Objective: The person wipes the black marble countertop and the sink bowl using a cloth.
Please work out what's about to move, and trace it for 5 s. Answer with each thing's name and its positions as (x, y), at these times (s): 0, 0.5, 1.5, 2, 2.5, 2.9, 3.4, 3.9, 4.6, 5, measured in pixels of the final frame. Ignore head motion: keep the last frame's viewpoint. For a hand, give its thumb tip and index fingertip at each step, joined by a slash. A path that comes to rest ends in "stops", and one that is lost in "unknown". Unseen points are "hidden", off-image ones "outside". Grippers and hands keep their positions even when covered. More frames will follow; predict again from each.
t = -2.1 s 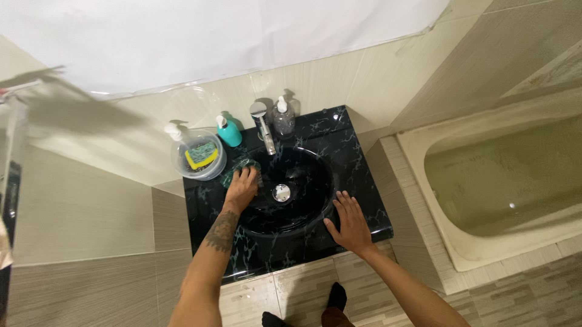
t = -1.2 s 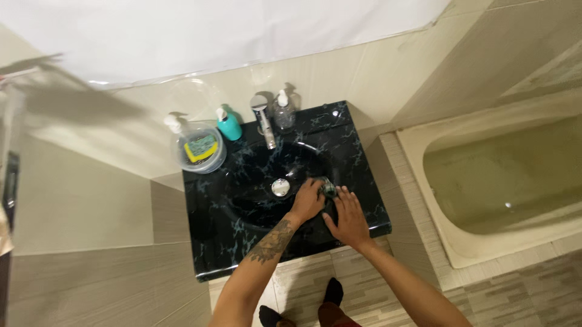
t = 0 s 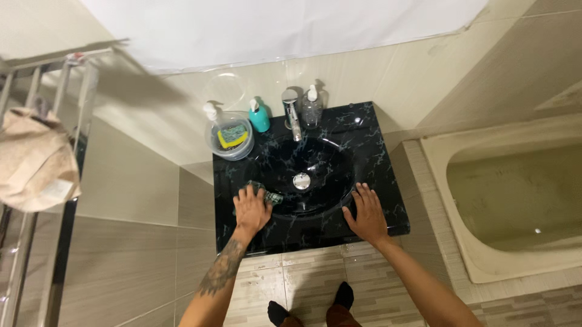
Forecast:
green checked cloth: (262, 193) (226, 205) (313, 228) (373, 229) (256, 219) (226, 247) (314, 242) (388, 229) (293, 218) (357, 191)
left hand: (269, 203)/(261, 192) (235, 209)/(222, 204) (247, 235)/(234, 224) (222, 238)/(217, 228) (213, 233)/(224, 228) (184, 246)/(185, 243) (226, 228)/(214, 220) (249, 228)/(222, 215) (257, 228)/(222, 214) (263, 237)/(221, 216)
right hand: (344, 207)/(354, 191) (344, 207)/(354, 189) (290, 244)/(294, 221) (355, 245)/(357, 222) (245, 239)/(242, 216) (232, 267)/(215, 262) (326, 259)/(311, 254) (385, 242)/(370, 228) (276, 232)/(283, 208) (347, 208)/(347, 189)

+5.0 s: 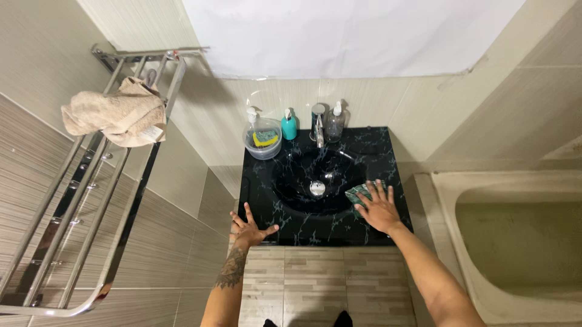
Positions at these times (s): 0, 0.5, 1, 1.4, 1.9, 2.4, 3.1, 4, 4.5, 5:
green checked cloth: (366, 193) (326, 214) (373, 180) (374, 155) (362, 133) (370, 155) (386, 185) (375, 134) (380, 170) (390, 204)
left hand: (277, 225)/(244, 203) (276, 226)/(242, 202) (275, 224)/(242, 201) (275, 225)/(242, 201) (275, 228)/(240, 206) (275, 222)/(241, 201) (284, 194)/(255, 174) (276, 199)/(249, 176) (279, 197)/(253, 174) (282, 196)/(256, 173)
right hand: (355, 206)/(357, 193) (317, 232)/(314, 213) (366, 194)/(366, 177) (361, 166)/(364, 150) (345, 139)/(352, 128) (354, 164)/(359, 150) (369, 192)/(379, 178) (361, 139)/(369, 130) (369, 179)/(377, 165) (374, 214)/(381, 198)

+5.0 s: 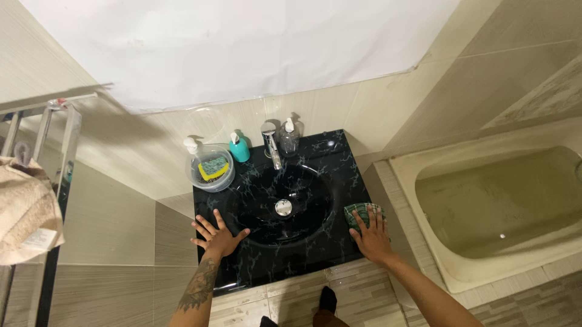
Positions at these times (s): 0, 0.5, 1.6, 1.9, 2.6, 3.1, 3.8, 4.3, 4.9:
green checked cloth: (364, 216) (336, 164) (348, 187) (360, 210) (337, 147) (337, 144) (365, 219) (264, 265) (362, 231)
right hand: (350, 230)/(354, 211) (321, 175)/(324, 159) (333, 197)/(339, 178) (344, 224)/(351, 204) (323, 158)/(331, 143) (322, 154)/(329, 140) (349, 233)/(356, 213) (252, 291)/(248, 269) (343, 241)/(352, 220)

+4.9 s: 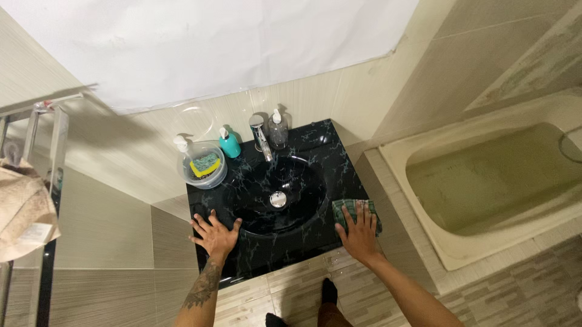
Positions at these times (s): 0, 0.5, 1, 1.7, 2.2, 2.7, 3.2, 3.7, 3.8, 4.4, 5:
green checked cloth: (356, 215) (334, 164) (319, 135) (330, 166) (315, 154) (310, 139) (332, 159) (329, 149) (326, 144) (321, 136) (345, 177)
right hand: (338, 227)/(345, 206) (320, 176)/(326, 156) (302, 145)/(309, 131) (318, 181)/(318, 164) (304, 166)/(305, 151) (296, 149)/(298, 136) (318, 169)/(322, 153) (315, 158)/(320, 144) (312, 153)/(317, 139) (307, 147)/(312, 134) (334, 187)/(345, 170)

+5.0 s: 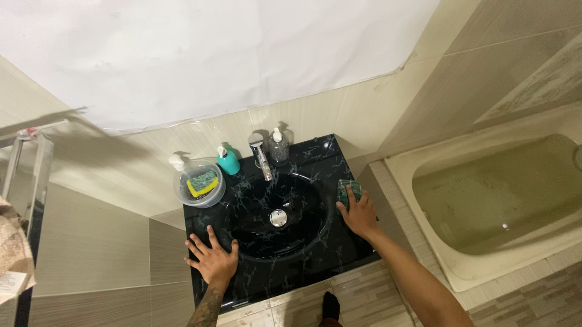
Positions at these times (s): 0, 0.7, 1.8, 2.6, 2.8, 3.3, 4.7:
green checked cloth: (350, 193) (330, 145) (376, 229) (368, 252) (336, 257) (306, 262) (221, 258)
left hand: (235, 242)/(208, 227) (235, 246)/(206, 230) (249, 260)/(221, 248) (241, 303)/(217, 286) (239, 304)/(217, 289) (211, 305)/(197, 301) (184, 279)/(195, 279)
right hand: (338, 204)/(351, 186) (320, 149)/(339, 139) (370, 232)/(382, 222) (348, 267)/(354, 244) (316, 280)/(316, 254) (305, 285)/(294, 261) (223, 280)/(213, 259)

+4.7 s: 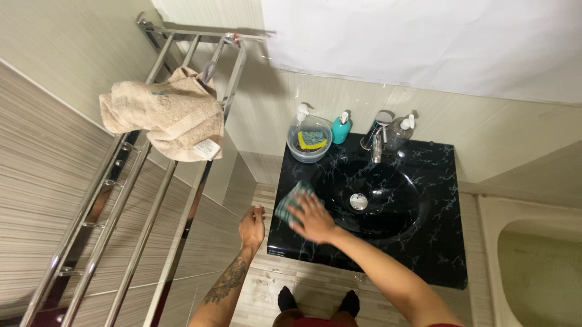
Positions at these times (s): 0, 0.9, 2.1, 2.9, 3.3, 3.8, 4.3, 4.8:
green checked cloth: (295, 204) (337, 240) (348, 198) (403, 232) (425, 236) (424, 236) (428, 239) (430, 239)
clear plastic tub with sponge and pump bottle: (310, 140) (310, 141) (326, 191) (397, 190) (422, 167) (423, 158) (420, 157) (439, 153)
left hand: (258, 205)/(262, 211) (295, 144)/(291, 157) (304, 195)/(302, 205) (372, 190)/(364, 196) (402, 166)/(392, 175) (405, 153)/(395, 155) (406, 146)/(391, 148) (399, 131)/(400, 112)
right hand: (290, 222)/(287, 202) (320, 263)/(321, 238) (358, 188)/(335, 184) (426, 224)/(403, 217) (408, 244)/(420, 229) (408, 246)/(419, 230) (409, 246)/(421, 230) (412, 246)/(424, 230)

